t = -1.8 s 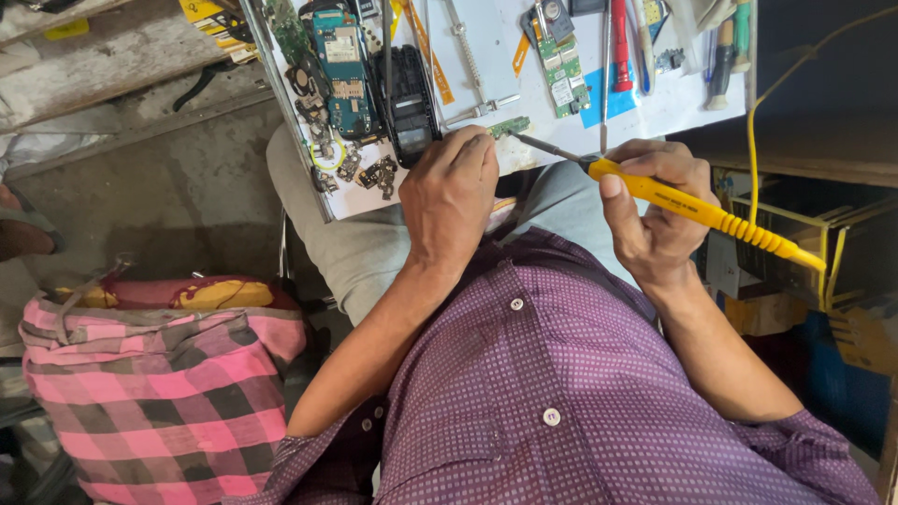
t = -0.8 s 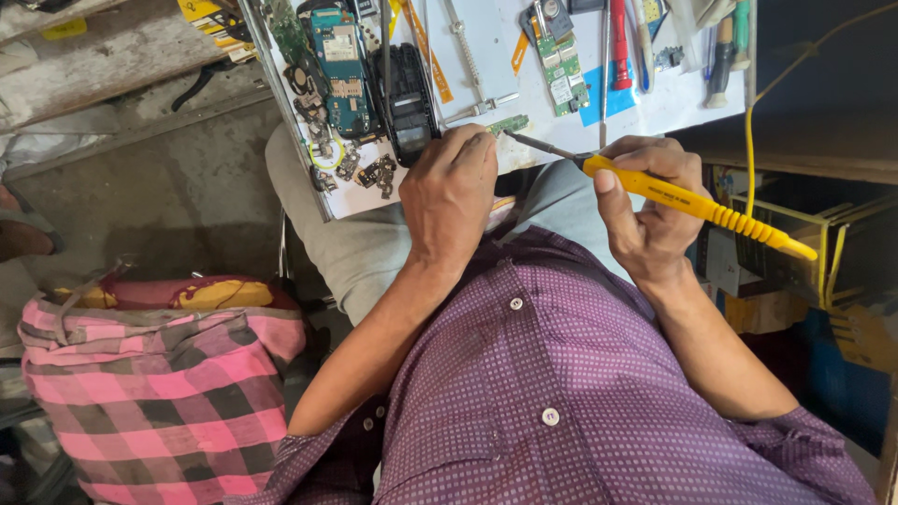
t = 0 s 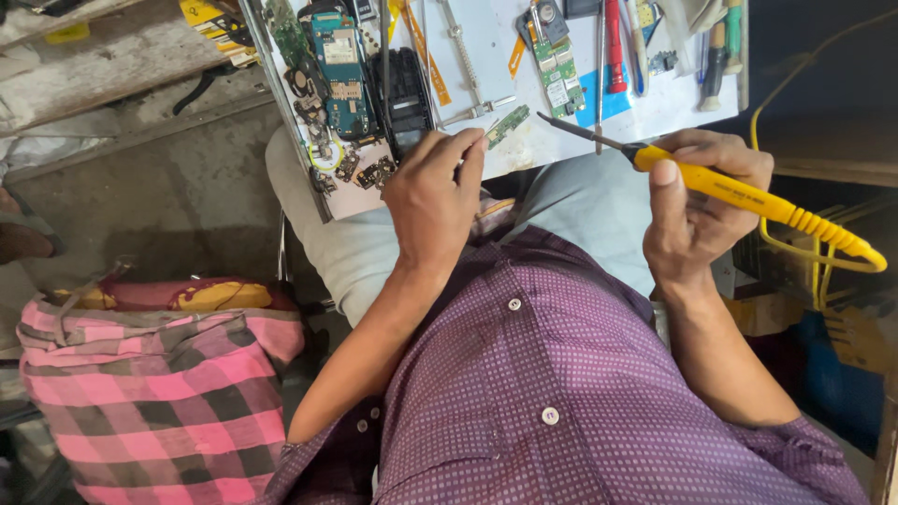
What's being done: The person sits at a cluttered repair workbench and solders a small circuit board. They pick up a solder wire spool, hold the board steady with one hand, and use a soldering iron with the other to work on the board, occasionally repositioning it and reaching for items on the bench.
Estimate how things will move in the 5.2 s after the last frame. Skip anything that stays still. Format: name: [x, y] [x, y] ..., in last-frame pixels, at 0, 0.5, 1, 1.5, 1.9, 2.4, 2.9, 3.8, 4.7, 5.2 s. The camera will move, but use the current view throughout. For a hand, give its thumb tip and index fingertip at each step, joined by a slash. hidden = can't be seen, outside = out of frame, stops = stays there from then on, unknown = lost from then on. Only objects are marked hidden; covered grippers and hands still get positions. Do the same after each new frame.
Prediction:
yellow soldering iron: [714, 185] [662, 195] [716, 181] [698, 191] [706, 188] [686, 166] [716, 185] [691, 199] [671, 198] [654, 179]
left hand: [479, 144]/[475, 134] [464, 156]/[464, 161] [483, 158]/[475, 156] [491, 150]/[488, 150] [500, 156]/[495, 155] [497, 161]/[493, 163] [492, 156]/[488, 156] [492, 151]/[489, 151] [493, 153]/[489, 161] [491, 158]/[490, 163]
right hand: [659, 163]/[695, 159] [600, 179]/[628, 167] [672, 162]/[699, 162] [641, 171]/[675, 167] [649, 165]/[686, 163] [634, 149]/[666, 147] [663, 162]/[697, 158] [632, 180]/[668, 169] [607, 181]/[640, 168] [590, 162]/[627, 153]

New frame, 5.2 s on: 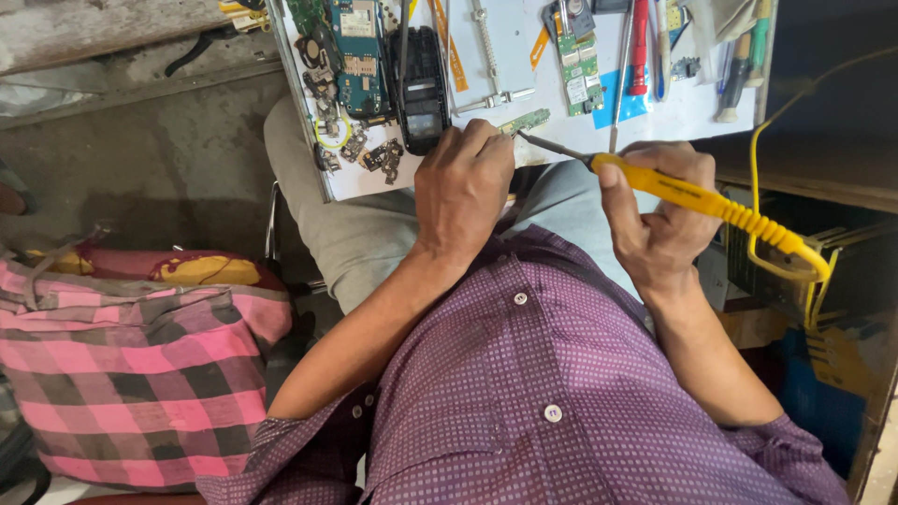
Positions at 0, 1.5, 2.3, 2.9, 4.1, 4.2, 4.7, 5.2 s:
yellow soldering iron: [665, 187] [632, 124] [647, 153] [733, 195] [679, 202] [678, 203] [672, 194] [655, 167]
left hand: [501, 152]/[500, 157] [504, 148]/[500, 148] [504, 149]/[501, 144] [506, 144]/[502, 139] [501, 148]/[501, 148] [500, 147]/[501, 148] [500, 149]/[503, 145] [511, 154]/[505, 141]
right hand: [602, 164]/[640, 159] [553, 137]/[583, 112] [561, 144]/[589, 127] [671, 166]/[713, 167] [613, 179]/[648, 170] [613, 179]/[648, 170] [610, 171]/[643, 165] [584, 155]/[625, 151]

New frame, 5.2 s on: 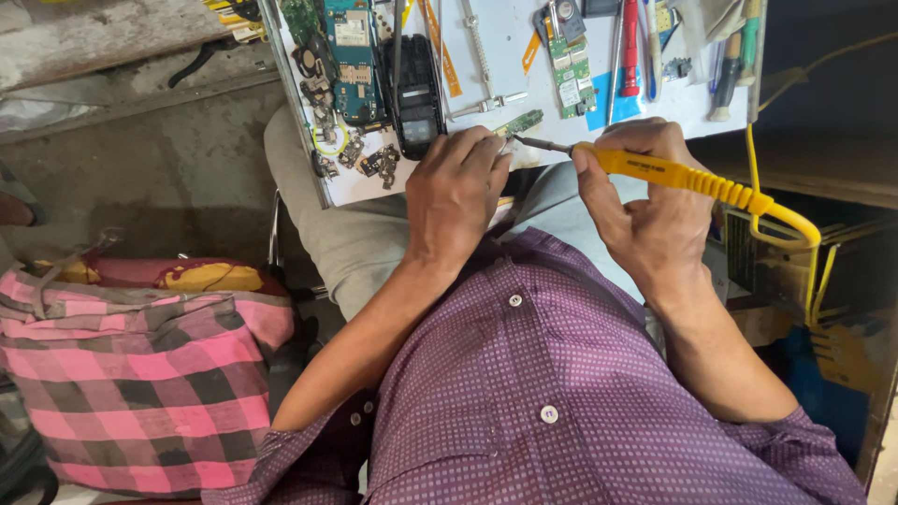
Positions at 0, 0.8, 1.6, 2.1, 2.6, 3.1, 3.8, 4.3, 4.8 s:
yellow soldering iron: [645, 167] [649, 134] [643, 222] [711, 212] [692, 188] [692, 203] [745, 222] stops
small solder wire spool: hidden hidden hidden [477, 174] [469, 174] [466, 175] [455, 180] [452, 183] [457, 188]
left hand: [505, 157]/[499, 144] [499, 156]/[493, 150] [495, 154]/[493, 147] [491, 152]/[488, 147] [491, 156]/[484, 148] [489, 155]/[482, 147] [485, 157]/[477, 153] [480, 163]/[467, 166] [478, 171]/[473, 170]
right hand: [575, 156]/[616, 152] [566, 154]/[597, 137] [580, 187]/[617, 181] [653, 182]/[695, 183] [638, 160]/[667, 162] [636, 177]/[668, 174] [700, 194]/[736, 197] stops

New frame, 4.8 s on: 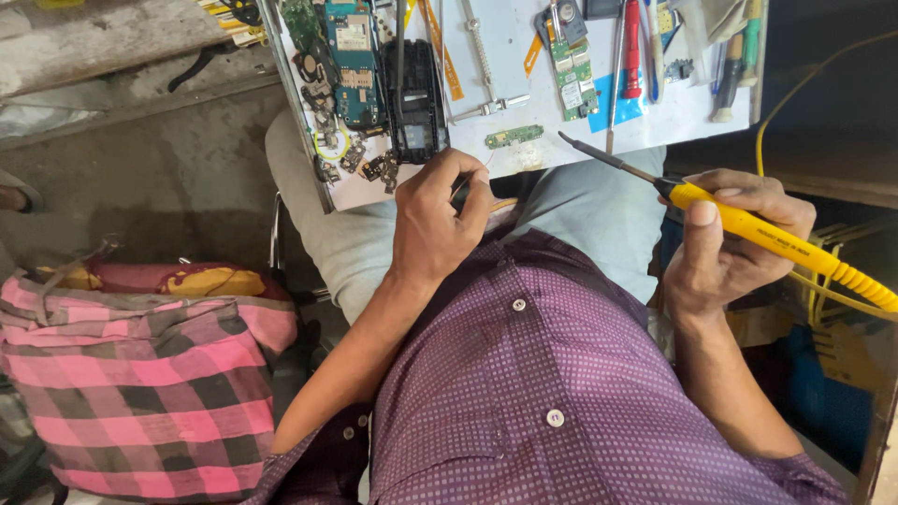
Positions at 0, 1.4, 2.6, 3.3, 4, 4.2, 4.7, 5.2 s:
yellow soldering iron: [744, 226] [679, 231] [666, 221] [650, 176] [621, 147] [634, 158] [634, 190] [691, 225]
left hand: [480, 173]/[476, 172] [489, 172]/[495, 160] [488, 170]/[490, 166] [492, 170]/[494, 164] stops
right hand: [700, 201]/[735, 203] [618, 206]/[654, 196] [604, 198]/[638, 187] [581, 164]/[621, 152] [546, 155]/[577, 131] [564, 148]/[601, 122] [560, 178]/[590, 161] [623, 195]/[662, 189]

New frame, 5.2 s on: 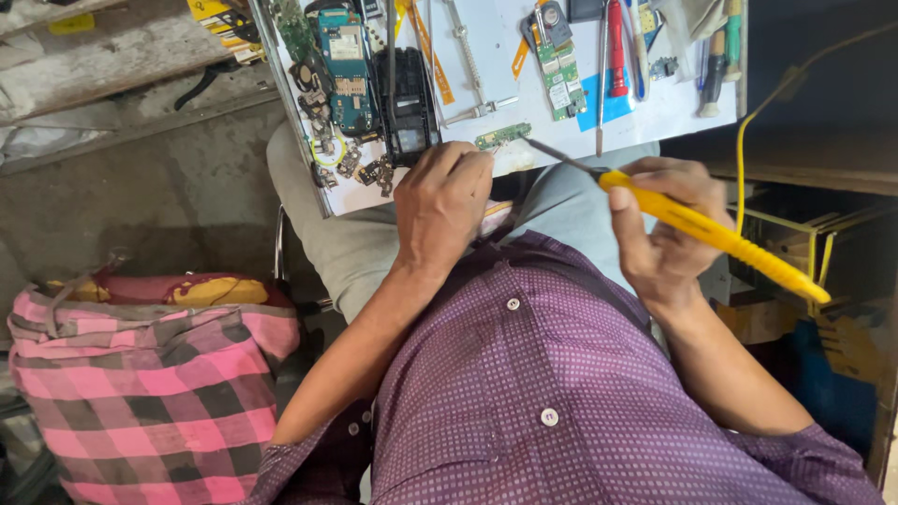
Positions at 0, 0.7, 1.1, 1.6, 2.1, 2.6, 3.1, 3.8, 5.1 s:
yellow soldering iron: [678, 215] [718, 212] [711, 216] [698, 218] [686, 207] [674, 204] [672, 203] [658, 181] [664, 130]
right hand: [611, 188]/[647, 180] [668, 183]/[705, 180] [664, 191]/[695, 192] [640, 195]/[675, 188] [627, 188]/[662, 178] [611, 184]/[645, 172] [608, 184]/[642, 174] [590, 166]/[623, 157] [598, 133]/[629, 131]

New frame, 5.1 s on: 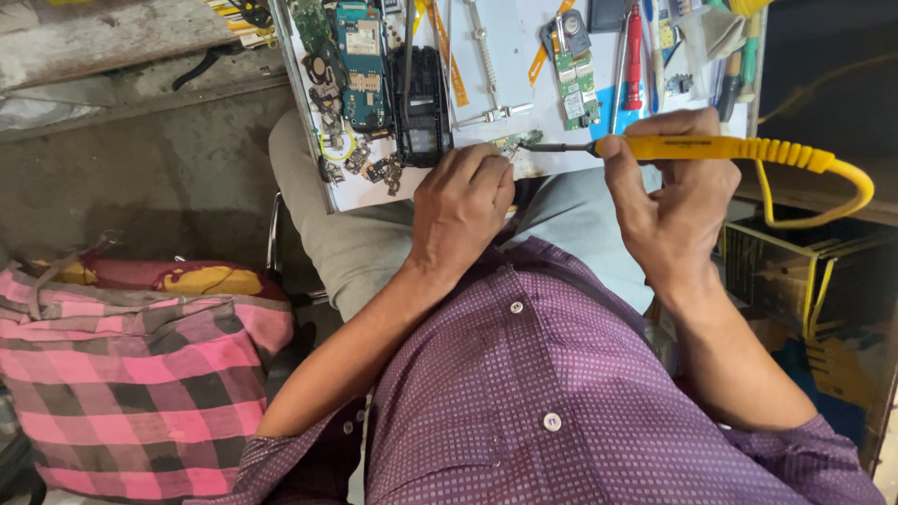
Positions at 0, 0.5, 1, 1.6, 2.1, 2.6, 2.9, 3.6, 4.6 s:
yellow soldering iron: [673, 147] [652, 199] [726, 206] [715, 213] [691, 215] [681, 213] [680, 211] [686, 178] [686, 178]
right hand: [608, 145]/[638, 146] [594, 178]/[625, 173] [668, 177]/[697, 181] [663, 186]/[691, 193] [632, 192]/[663, 190] [621, 190]/[653, 183] [622, 189]/[652, 184] [622, 158]/[651, 166] [624, 165]/[654, 167]

